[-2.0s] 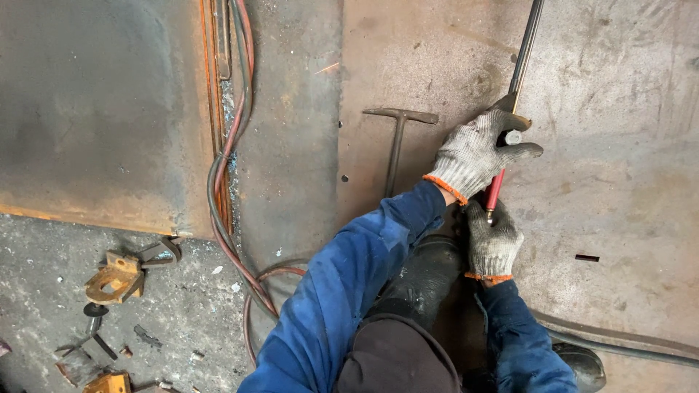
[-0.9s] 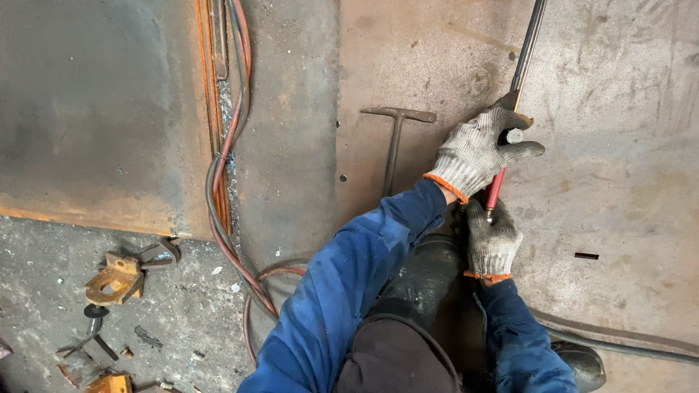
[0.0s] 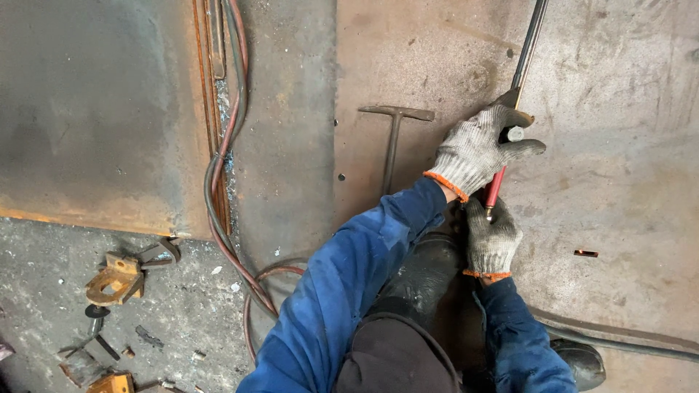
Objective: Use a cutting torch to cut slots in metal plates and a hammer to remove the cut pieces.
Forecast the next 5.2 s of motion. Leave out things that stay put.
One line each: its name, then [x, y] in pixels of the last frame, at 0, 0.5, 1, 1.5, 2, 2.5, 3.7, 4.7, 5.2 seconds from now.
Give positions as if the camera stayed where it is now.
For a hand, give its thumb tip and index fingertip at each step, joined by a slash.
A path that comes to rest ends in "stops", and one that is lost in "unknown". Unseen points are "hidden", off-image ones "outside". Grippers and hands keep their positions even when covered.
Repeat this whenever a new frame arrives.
left hand: [526, 148]/[525, 118] [515, 147]/[524, 119] [542, 153]/[525, 125] [542, 156]/[523, 128] [543, 157]/[525, 128] [541, 155]/[523, 127] stops

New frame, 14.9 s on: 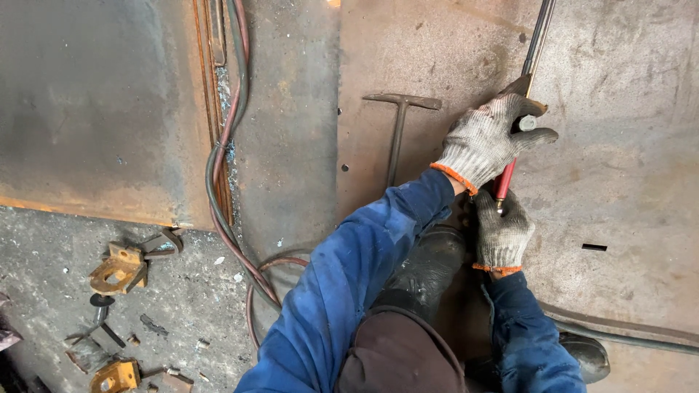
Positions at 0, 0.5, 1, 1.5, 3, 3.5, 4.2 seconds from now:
cutting torch with red handle: [524, 96] [525, 96] [526, 96] [527, 97] [613, 101] [651, 103] [672, 127]
metal chipping hammer: [396, 136] [396, 136] [396, 136] [396, 136] [391, 158] outside [473, 1]
left hand: [553, 139]/[537, 109] [551, 139]/[539, 109] [553, 139]/[540, 110] [555, 139]/[542, 110] [396, 205]/[376, 201] [455, 94]/[454, 79] [462, 73]/[438, 78]
right hand: [480, 194]/[496, 186] [482, 195]/[497, 187] [480, 194]/[493, 185] [480, 194]/[495, 187] [537, 202]/[540, 184] [558, 210]/[556, 191] [574, 232]/[570, 213]

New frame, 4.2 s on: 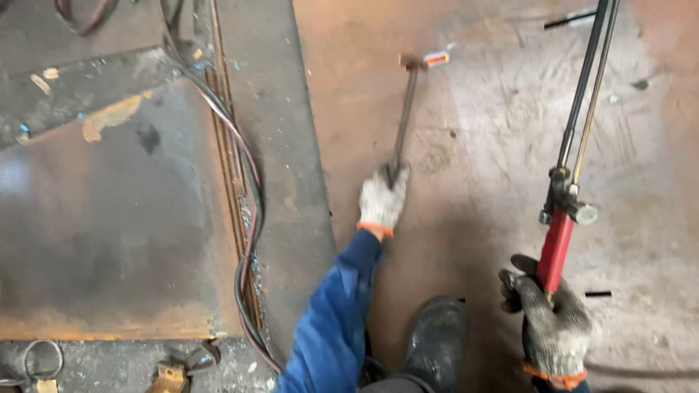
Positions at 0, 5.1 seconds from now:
cutting torch with red handle: [564, 180] outside
metal chipping hammer: [405, 118] [531, 159]
right hand: [524, 279]/[520, 263] outside

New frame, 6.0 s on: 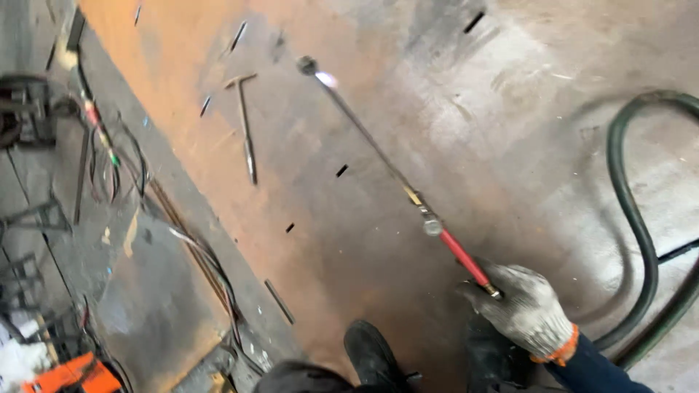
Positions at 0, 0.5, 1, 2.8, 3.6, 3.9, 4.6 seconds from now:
cutting torch with red handle: [408, 191] [413, 210] [392, 219] [323, 325] [386, 249] stops
right hand: [466, 291]/[475, 261] [455, 313]/[463, 282] [437, 314]/[438, 281] unknown

